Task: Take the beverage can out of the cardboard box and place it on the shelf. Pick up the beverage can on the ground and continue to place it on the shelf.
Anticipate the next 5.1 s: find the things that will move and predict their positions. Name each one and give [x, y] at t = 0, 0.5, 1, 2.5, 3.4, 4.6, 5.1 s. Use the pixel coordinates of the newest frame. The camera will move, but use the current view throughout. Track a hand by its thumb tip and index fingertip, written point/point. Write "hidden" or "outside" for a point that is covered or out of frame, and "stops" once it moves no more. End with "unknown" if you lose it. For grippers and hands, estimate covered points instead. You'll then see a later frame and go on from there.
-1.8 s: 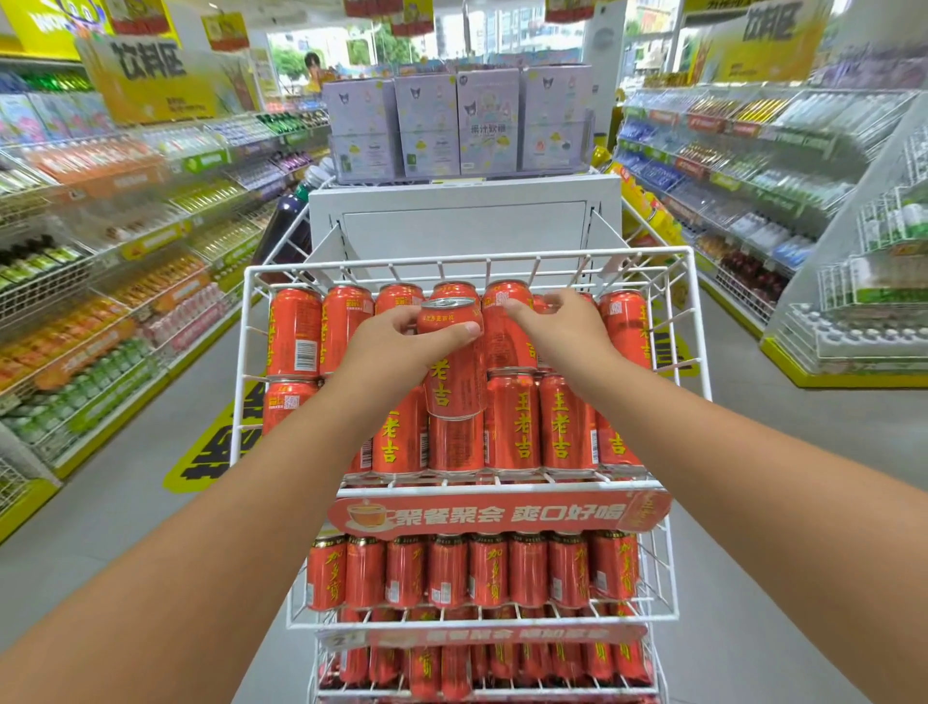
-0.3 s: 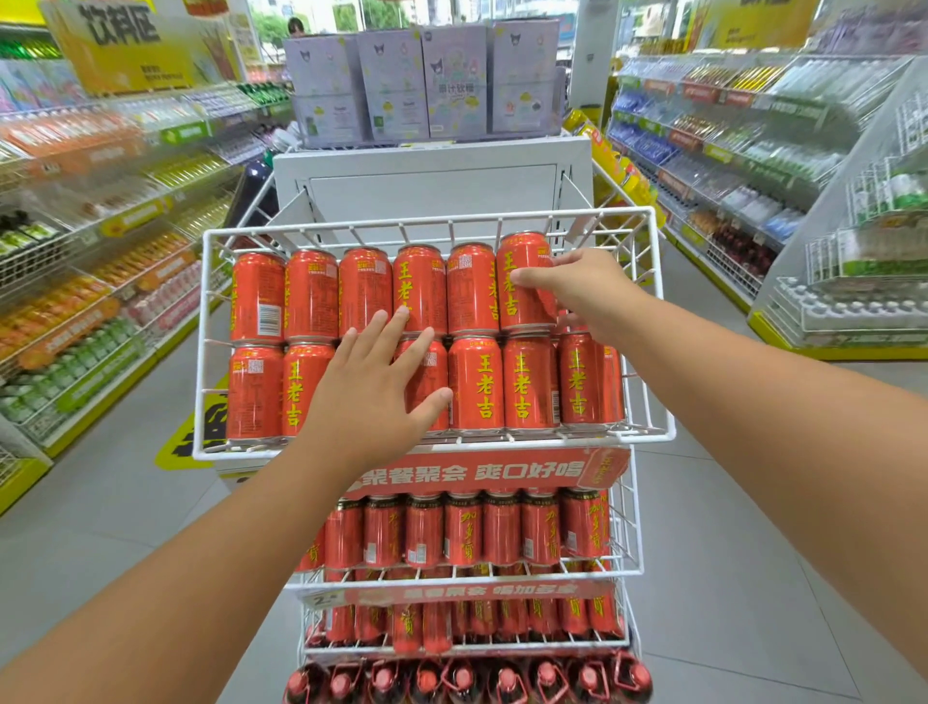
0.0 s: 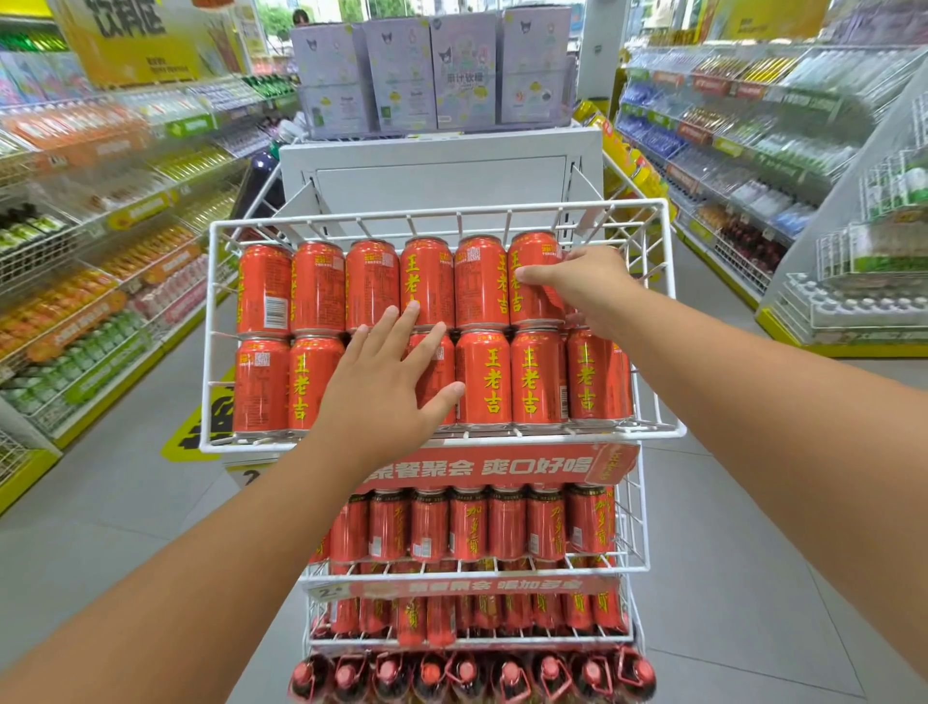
left hand: [458, 377]/[440, 317] [455, 385]/[436, 326] [450, 393]/[435, 326] outside outside outside outside
right hand: [512, 273]/[545, 268] [512, 274]/[558, 271] [523, 373]/[543, 307] outside outside outside outside

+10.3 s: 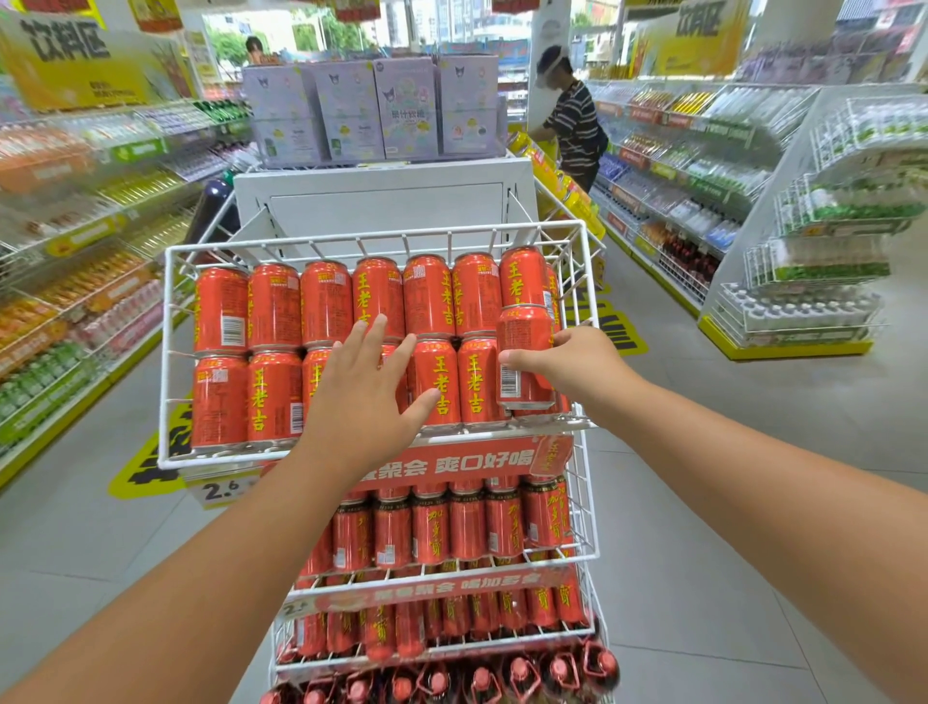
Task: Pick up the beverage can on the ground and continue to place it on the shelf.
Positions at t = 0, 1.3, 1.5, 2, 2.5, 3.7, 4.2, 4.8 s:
left hand: [434, 384]/[408, 327] [443, 392]/[417, 334] [443, 398]/[418, 339] [441, 431]/[420, 359] [485, 546]/[451, 460] outside outside outside
right hand: [499, 347]/[551, 330] [488, 362]/[529, 366] [487, 370]/[535, 355] [523, 408]/[573, 338] [575, 538]/[599, 445] outside outside outside

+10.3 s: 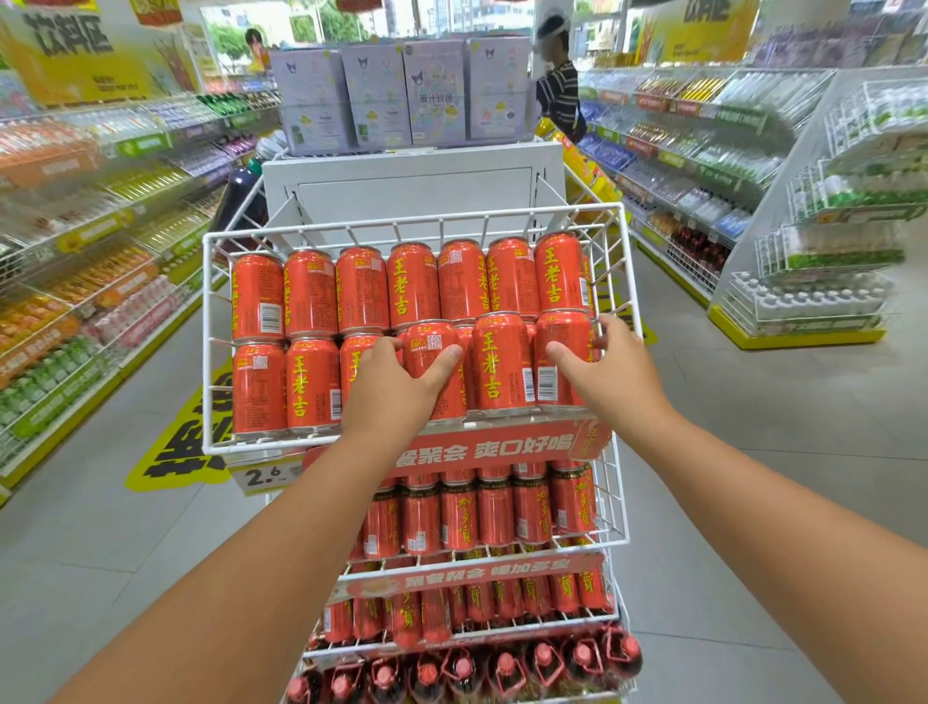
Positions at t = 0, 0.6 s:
left hand: [458, 343]/[403, 338] [435, 349]/[402, 361]
right hand: [546, 340]/[587, 315] [542, 345]/[560, 335]

